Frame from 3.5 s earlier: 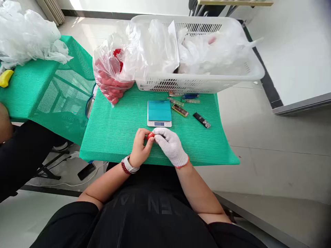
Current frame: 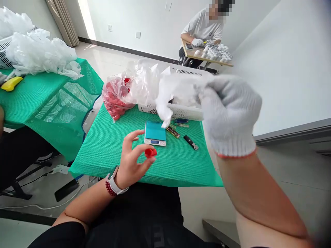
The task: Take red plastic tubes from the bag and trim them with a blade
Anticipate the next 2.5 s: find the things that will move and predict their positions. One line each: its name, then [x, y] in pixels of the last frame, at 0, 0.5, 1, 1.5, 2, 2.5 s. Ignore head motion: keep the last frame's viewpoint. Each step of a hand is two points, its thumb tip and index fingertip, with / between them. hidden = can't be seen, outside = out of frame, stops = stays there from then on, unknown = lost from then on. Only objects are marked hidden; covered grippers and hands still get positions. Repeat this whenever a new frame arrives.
red plastic elbow tube: [151, 152] [168, 161] [168, 194] [156, 180] [154, 192] [145, 166]
thin translucent white plastic bag: [173, 93] [182, 163] [181, 190] [176, 186] [176, 176] [166, 182]
left hand: [158, 159]/[157, 155] [167, 158]/[167, 158] [171, 203]/[175, 194] [162, 190]/[158, 179] [158, 199]/[157, 188] [149, 168]/[146, 173]
right hand: [202, 92]/[193, 94] [200, 174]/[197, 179] [190, 184]/[189, 188] [207, 180]/[204, 189] [199, 170]/[203, 174] [204, 175]/[205, 181]

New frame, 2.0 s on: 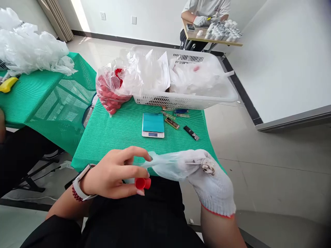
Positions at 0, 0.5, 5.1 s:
red plastic elbow tube: [143, 183] [137, 158] hidden
thin translucent white plastic bag: [168, 166] [158, 172] hidden
left hand: [147, 190]/[147, 179] [140, 160]/[138, 165] [138, 123]/[138, 126]
right hand: [193, 159]/[199, 163] [198, 164]/[199, 170] unknown

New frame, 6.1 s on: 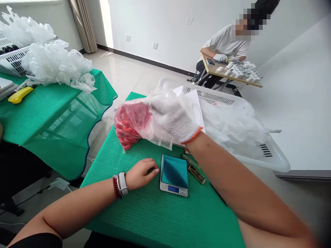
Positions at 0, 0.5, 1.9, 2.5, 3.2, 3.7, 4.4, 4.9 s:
red plastic elbow tube: hidden [178, 171] [180, 168] [180, 168] [180, 168] [180, 168] [179, 166] [171, 158]
left hand: [159, 169]/[156, 175] [160, 168]/[157, 174] [159, 168]/[159, 173] [158, 169]/[160, 174] [158, 167]/[159, 172] [174, 174]/[175, 171] [179, 164]/[177, 165] [169, 156]/[168, 160]

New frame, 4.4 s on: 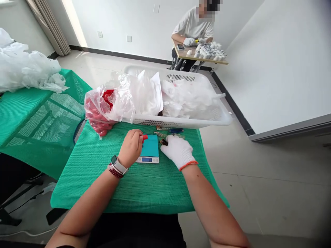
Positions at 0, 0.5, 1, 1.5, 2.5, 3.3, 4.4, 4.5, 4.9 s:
red plastic elbow tube: [144, 138] [138, 133] [147, 144] [151, 147] [145, 141] [144, 140] [146, 141] [147, 141] [149, 143]
black and gold lighter: [164, 142] [164, 143] [164, 143] [165, 142] [164, 142] [163, 145] [166, 145] [166, 145] [161, 148]
left hand: [143, 136]/[144, 138] [135, 132]/[137, 137] [150, 145]/[144, 145] [153, 149]/[146, 146] [147, 145]/[146, 143] [146, 143]/[146, 140] [147, 144]/[148, 138] [147, 144]/[146, 139] [149, 145]/[148, 142]
right hand: [166, 145]/[169, 143] [163, 145]/[167, 141] [164, 144]/[168, 140] [163, 143]/[168, 140] [164, 142]/[167, 140] [163, 147]/[164, 144] [166, 146]/[162, 142] [165, 146]/[162, 142] [159, 149]/[157, 146]

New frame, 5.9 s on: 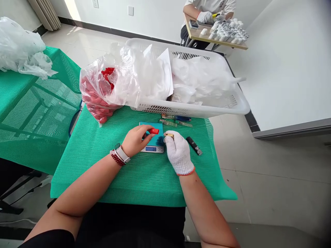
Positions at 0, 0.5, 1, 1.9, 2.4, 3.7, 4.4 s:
black and gold lighter: [169, 136] [169, 136] [174, 131] hidden hidden [180, 130] [180, 130]
clear lighter with metal top: [168, 123] [168, 123] [168, 123] [169, 117] [179, 130] [166, 135] [166, 139]
right hand: [168, 136]/[165, 134] [167, 137]/[165, 133] [175, 131]/[176, 127] [167, 119]/[169, 117] [193, 118]/[175, 130] [170, 131]/[163, 139] [169, 135]/[160, 141]

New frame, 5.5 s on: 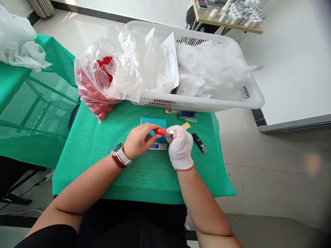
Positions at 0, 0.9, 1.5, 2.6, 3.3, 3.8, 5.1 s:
red plastic elbow tube: [160, 132] [160, 130] [160, 131] [159, 130] [155, 127] [156, 129] [162, 138]
left hand: [160, 135]/[160, 130] [158, 134]/[159, 129] [160, 135]/[159, 130] [159, 133]/[158, 129] [161, 133]/[155, 128] [162, 135]/[157, 131] [163, 142]/[162, 138]

